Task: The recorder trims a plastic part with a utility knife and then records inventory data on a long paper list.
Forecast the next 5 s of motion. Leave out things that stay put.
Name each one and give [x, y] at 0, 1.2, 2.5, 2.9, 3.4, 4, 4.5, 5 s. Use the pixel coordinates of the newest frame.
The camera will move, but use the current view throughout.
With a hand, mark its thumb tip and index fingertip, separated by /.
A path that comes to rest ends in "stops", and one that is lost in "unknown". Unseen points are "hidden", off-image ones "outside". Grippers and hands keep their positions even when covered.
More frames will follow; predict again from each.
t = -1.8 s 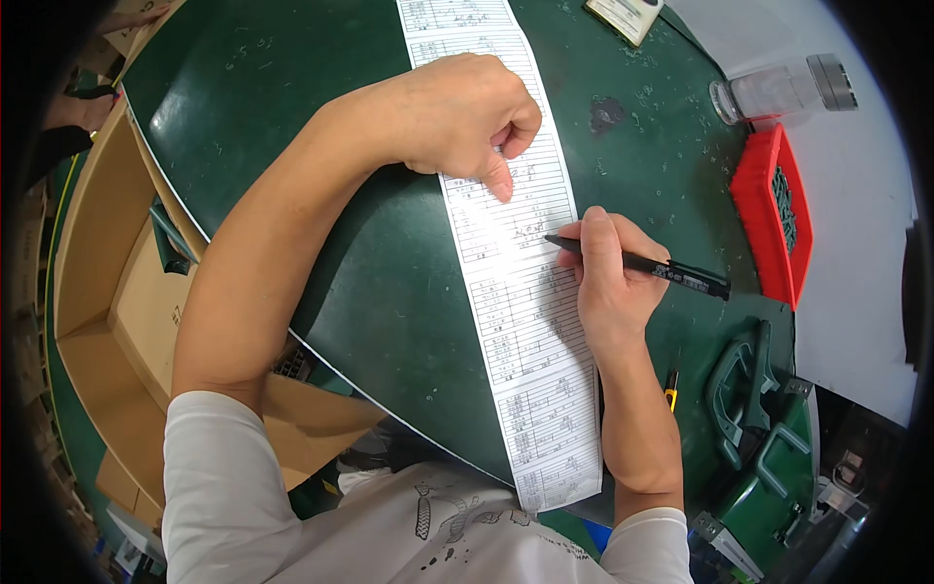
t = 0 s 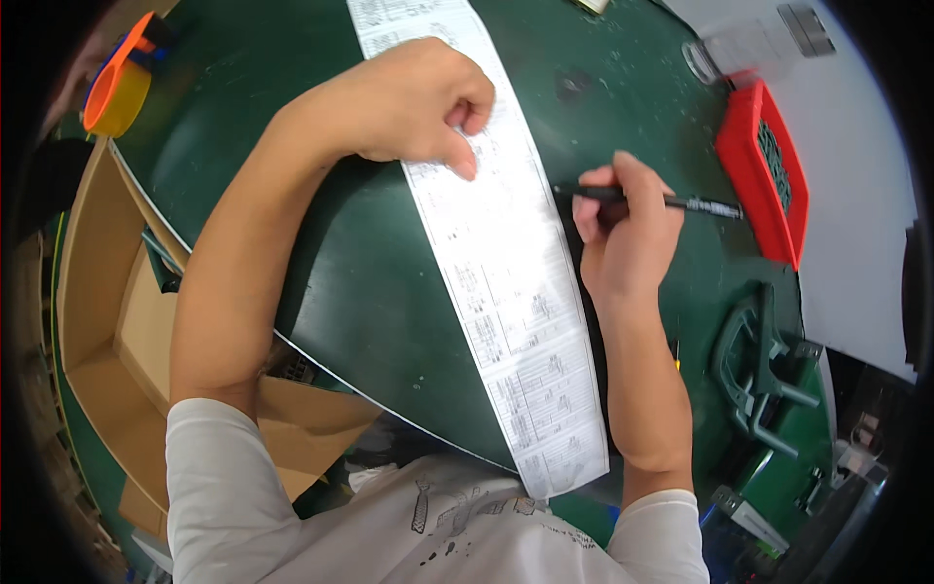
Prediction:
long white paper list: [479, 204] [457, 158] [474, 125] [480, 147] [586, 167] [516, 137] [526, 168] [500, 159]
black pen: [649, 199] [587, 168] [696, 308] stops
left hand: [456, 169]/[456, 125] [458, 109]/[446, 96] [473, 257]/[458, 152] [451, 314]/[458, 271] [463, 361]/[475, 356] [506, 378]/[436, 252] [503, 439]/[419, 272] [488, 361]/[429, 279]
right hand: [619, 151]/[592, 175] [551, 119]/[522, 138] [702, 353]/[728, 321] [567, 419]/[600, 370] [558, 382]/[650, 256] [556, 344]/[570, 260] [574, 359]/[553, 316] [562, 353]/[572, 290]

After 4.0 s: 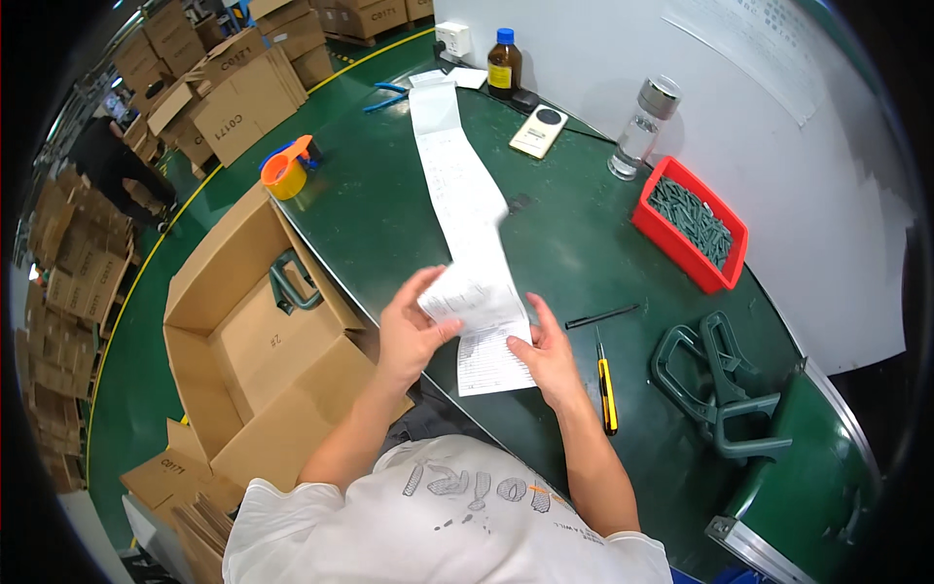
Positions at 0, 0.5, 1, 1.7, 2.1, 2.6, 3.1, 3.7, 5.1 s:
long white paper list: [473, 226] [493, 248] [479, 243] [471, 249] stops
yellow utility knife: [606, 387] [606, 387] [606, 387] [604, 386] [498, 316] [497, 306] [501, 303] [525, 302] [509, 272]
left hand: [462, 323]/[439, 268] [462, 367]/[438, 293] [467, 344]/[444, 301] [472, 373]/[472, 352] [472, 375]/[474, 357] [472, 376]/[476, 355] [472, 375]/[476, 356] [470, 375]/[475, 356] [462, 378]/[473, 361]
right hand: [509, 339]/[523, 299] [524, 355]/[517, 335] [517, 352]/[528, 320] [604, 394]/[609, 375] [508, 323]/[506, 314] [512, 311]/[499, 303] [514, 310]/[502, 301] [536, 308]/[528, 302] [504, 278]/[515, 264]

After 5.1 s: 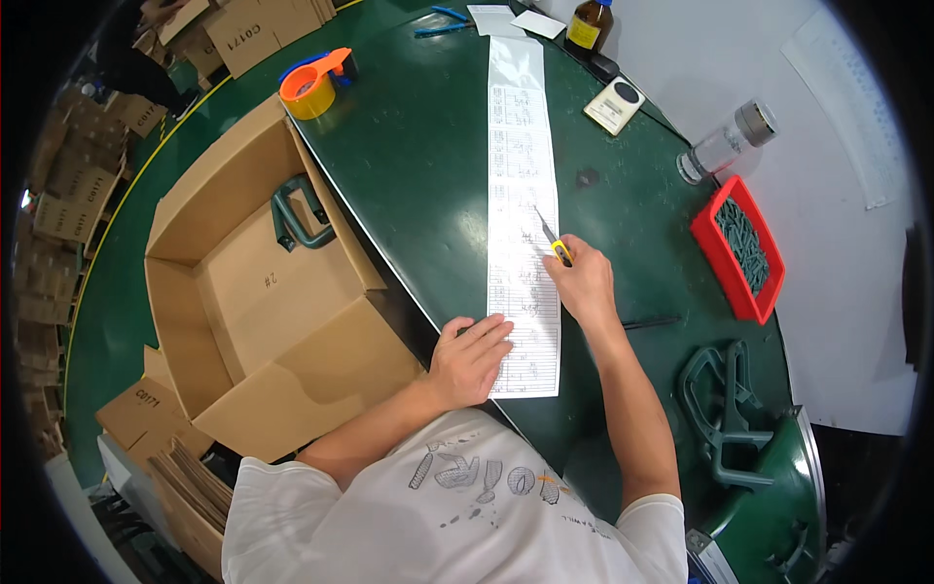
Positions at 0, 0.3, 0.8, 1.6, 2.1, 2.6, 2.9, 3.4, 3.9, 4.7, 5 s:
long white paper list: [521, 212] [504, 193] [528, 207] [521, 230] [521, 235] [521, 235] [521, 236] [519, 231] [519, 233] [516, 227] [491, 234]
yellow utility knife: [560, 250] [551, 206] [585, 270] [581, 332] [561, 364] [560, 363] [560, 361] [586, 356] [612, 355] [548, 253] [554, 266]
left hand: [491, 359]/[506, 343] [490, 356]/[505, 341] [484, 351]/[487, 341] [484, 377]/[500, 375] [482, 393]/[495, 388] stops
right hand: [552, 255]/[565, 240] [540, 218]/[553, 210] [554, 264]/[554, 263] [565, 341]/[574, 334] [558, 372]/[543, 355] [551, 373]/[539, 354] [550, 374]/[539, 353] [578, 368]/[570, 349] [606, 364]/[599, 348] [546, 263]/[557, 263] [544, 277]/[553, 269]

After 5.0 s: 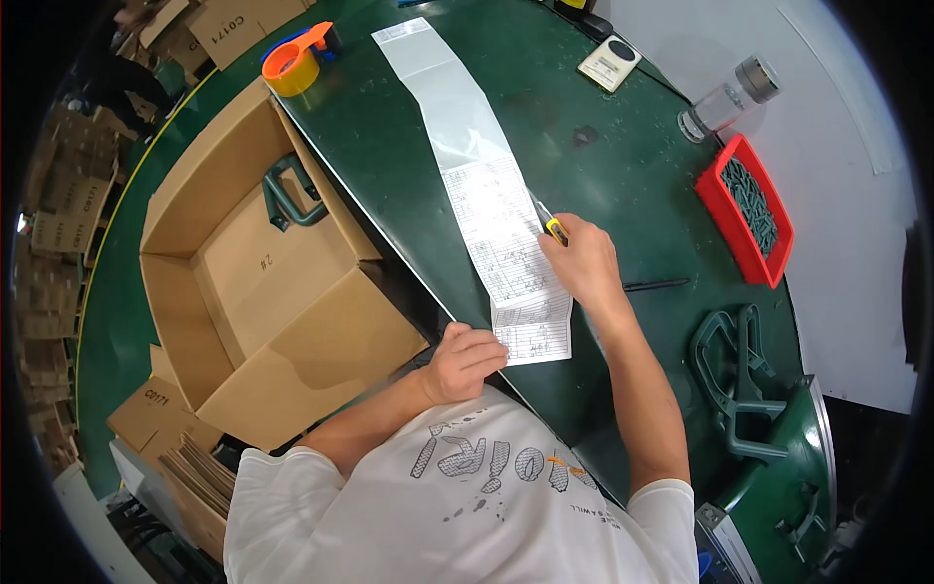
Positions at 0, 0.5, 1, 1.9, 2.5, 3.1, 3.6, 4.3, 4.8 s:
long white paper list: [487, 197] [508, 185] [509, 182] [542, 221] [559, 222] [561, 250] [550, 238] [541, 243] [545, 231]
yellow utility knife: [555, 228] [569, 273] [582, 236] [589, 320] [616, 274] [636, 315] [628, 296] [614, 320] [605, 293]
left hand: [483, 365]/[500, 360] [484, 362]/[500, 358] [483, 361]/[500, 357] [491, 373]/[486, 349] [511, 377]/[514, 358] [528, 352]/[520, 307] [509, 320]/[507, 296] [508, 313]/[497, 274] [491, 335]/[514, 319]
right hand: [545, 240]/[555, 231] [555, 280]/[570, 258] [552, 231]/[556, 216] [564, 324]/[577, 293] [590, 271]/[599, 245] [622, 292]/[630, 263] [602, 278]/[616, 251] [579, 313]/[591, 288] [579, 292]/[600, 267]

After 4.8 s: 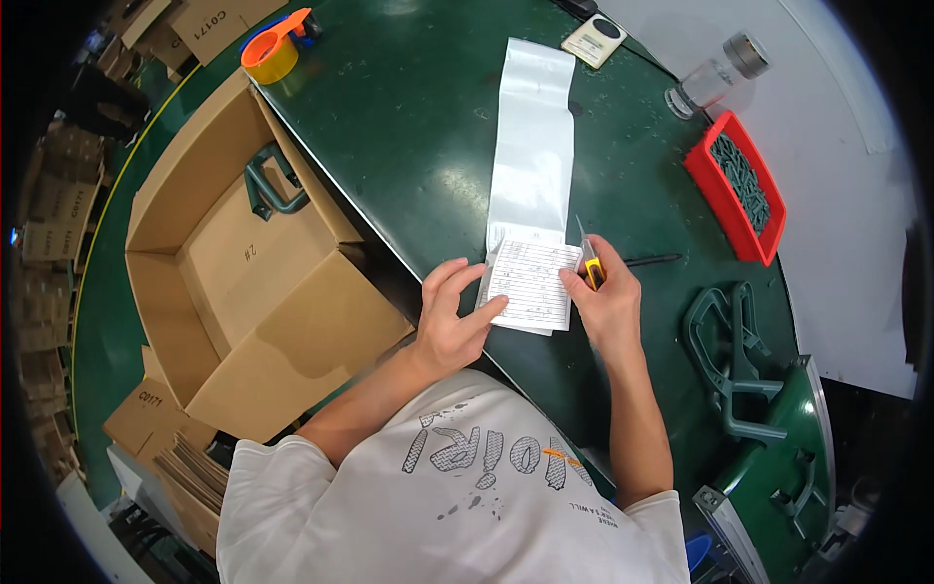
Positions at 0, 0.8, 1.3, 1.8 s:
long white paper list: [528, 207] [532, 184] stops
yellow utility knife: [593, 270] [563, 295] stops
right hand: [566, 269]/[587, 243] [548, 300]/[539, 288] [544, 303]/[536, 289] [550, 302]/[545, 288]

